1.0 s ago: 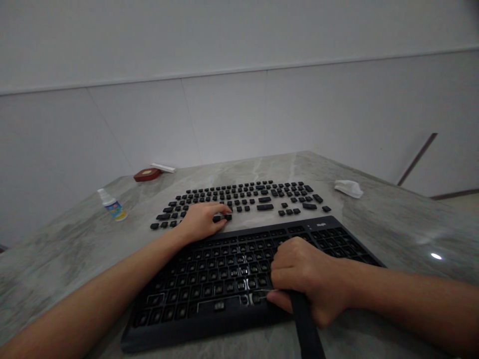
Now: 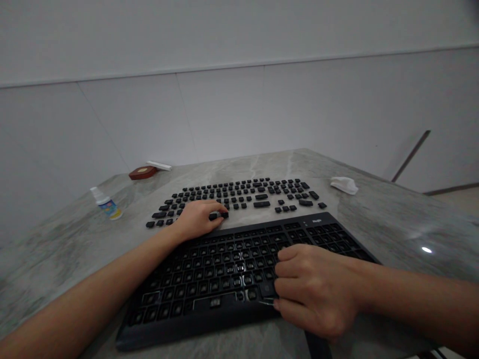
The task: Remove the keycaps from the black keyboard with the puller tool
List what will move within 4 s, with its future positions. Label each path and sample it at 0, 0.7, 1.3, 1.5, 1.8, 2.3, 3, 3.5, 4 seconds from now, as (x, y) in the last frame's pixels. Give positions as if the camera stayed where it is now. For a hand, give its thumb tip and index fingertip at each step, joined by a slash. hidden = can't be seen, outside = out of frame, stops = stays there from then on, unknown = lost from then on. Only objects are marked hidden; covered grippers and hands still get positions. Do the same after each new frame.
black keycap puller tool: (317, 341) (296, 314) (277, 294) (282, 286) (276, 283) (271, 277) (264, 267) (279, 225) (312, 199)
left hand: (221, 218)/(226, 214) (259, 284)/(262, 278) (264, 284)/(261, 293) (266, 283)/(264, 291) (268, 282)/(259, 290) (262, 278)/(256, 287) (267, 295)/(263, 293) (266, 283)/(268, 279) (252, 231)/(253, 220)
right hand: (277, 305)/(296, 309) (287, 297)/(300, 296) (284, 294)/(298, 293) (286, 295)/(298, 295) (284, 292)/(297, 289) (282, 288)/(295, 284) (274, 280)/(285, 281) (274, 260)/(294, 261) (282, 227)/(304, 238)

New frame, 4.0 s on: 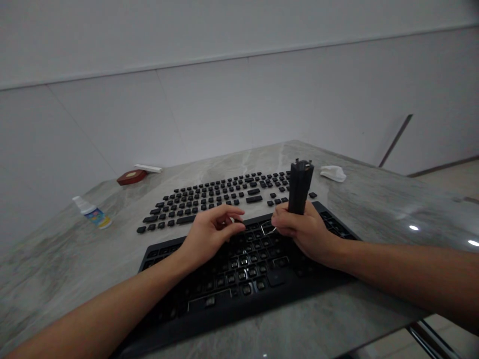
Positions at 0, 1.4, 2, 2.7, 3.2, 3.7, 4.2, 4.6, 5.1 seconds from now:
black keycap puller tool: (299, 191) (323, 310) (321, 318) (304, 299) (284, 270) (280, 273) (273, 269) (272, 263) (272, 260)
small black keycap: (224, 222) (227, 210) (226, 210) (232, 212) stops
left hand: (244, 228)/(244, 217) (231, 215)/(232, 212) (232, 213)/(233, 211) (270, 278)/(271, 282) (269, 269)/(262, 280) (269, 272)/(263, 283) (269, 273)/(268, 279) (265, 268)/(268, 277) (275, 293)/(271, 278)
right hand: (272, 221)/(293, 231) (293, 291)/(312, 289) (312, 318)/(306, 304) (291, 286)/(305, 279) (282, 278)/(300, 271) (285, 277)/(301, 272) (290, 283)/(312, 289) (294, 288)/(318, 293) (287, 294)/(316, 289)

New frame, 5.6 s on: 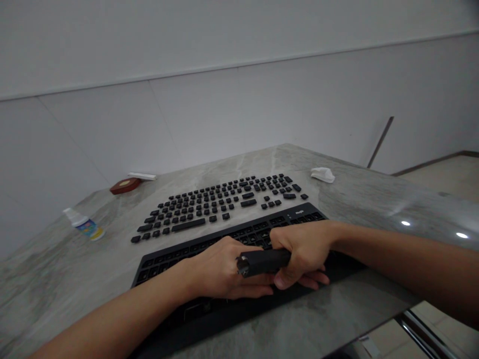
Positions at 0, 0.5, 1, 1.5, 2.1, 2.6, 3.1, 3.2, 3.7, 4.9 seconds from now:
black keycap puller tool: (266, 261) (267, 260) (274, 231) (287, 212) (307, 180) (299, 185) (299, 187) (300, 187) (298, 193) (270, 269)
left hand: (270, 292)/(266, 285) (269, 293)/(265, 287) (270, 280)/(274, 280) (274, 292)/(280, 276) (243, 224)/(247, 208) (238, 222)/(240, 222) (240, 217)/(244, 215) (240, 217)/(245, 214) (241, 217)/(245, 211) (247, 235)/(255, 226)
right hand: (279, 294)/(303, 287) (278, 294)/(307, 285) (274, 275)/(300, 282) (274, 257)/(295, 268) (267, 206)/(292, 225) (261, 208)/(287, 227) (260, 209)/(287, 231) (260, 209)/(286, 231) (260, 214)/(283, 234) (267, 257)/(283, 259)

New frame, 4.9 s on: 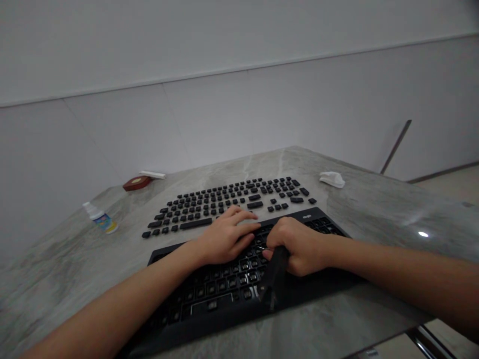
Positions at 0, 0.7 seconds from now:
black keycap puller tool: (275, 272) (289, 270)
left hand: (253, 237)/(262, 229) (146, 331)/(171, 280)
right hand: (273, 260)/(290, 263) (264, 257)/(287, 264)

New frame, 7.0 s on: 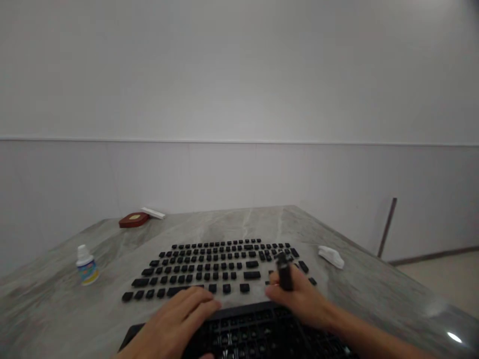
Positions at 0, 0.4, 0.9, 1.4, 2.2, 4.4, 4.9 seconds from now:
black keycap puller tool: (284, 274) (263, 347) outside outside outside (338, 253) (330, 260)
left hand: (199, 358)/(220, 306) outside/(235, 334) outside/(223, 344) outside/(218, 353) outside/(210, 357) unknown
right hand: (262, 287)/(271, 296) (268, 334)/(277, 341) (277, 343)/(286, 347) (268, 351)/outside (259, 343)/(279, 355) (337, 251)/(342, 248) (322, 252)/(324, 249)

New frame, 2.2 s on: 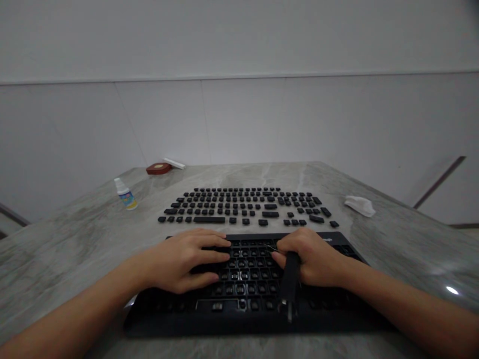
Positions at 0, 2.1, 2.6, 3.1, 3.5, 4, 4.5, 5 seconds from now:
black keycap puller tool: (290, 278) (381, 193) (373, 195) stops
crumpled white wipe: (360, 205) (360, 205) (364, 204) (375, 243) (367, 237) (375, 238) (358, 237) (328, 227)
right hand: (276, 258)/(295, 267) (368, 201)/(373, 199) (349, 200)/(351, 198) (366, 240)/(355, 243) (351, 243)/(354, 245) (348, 242)/(351, 243) (327, 236)/(331, 232) (308, 220)/(310, 221)

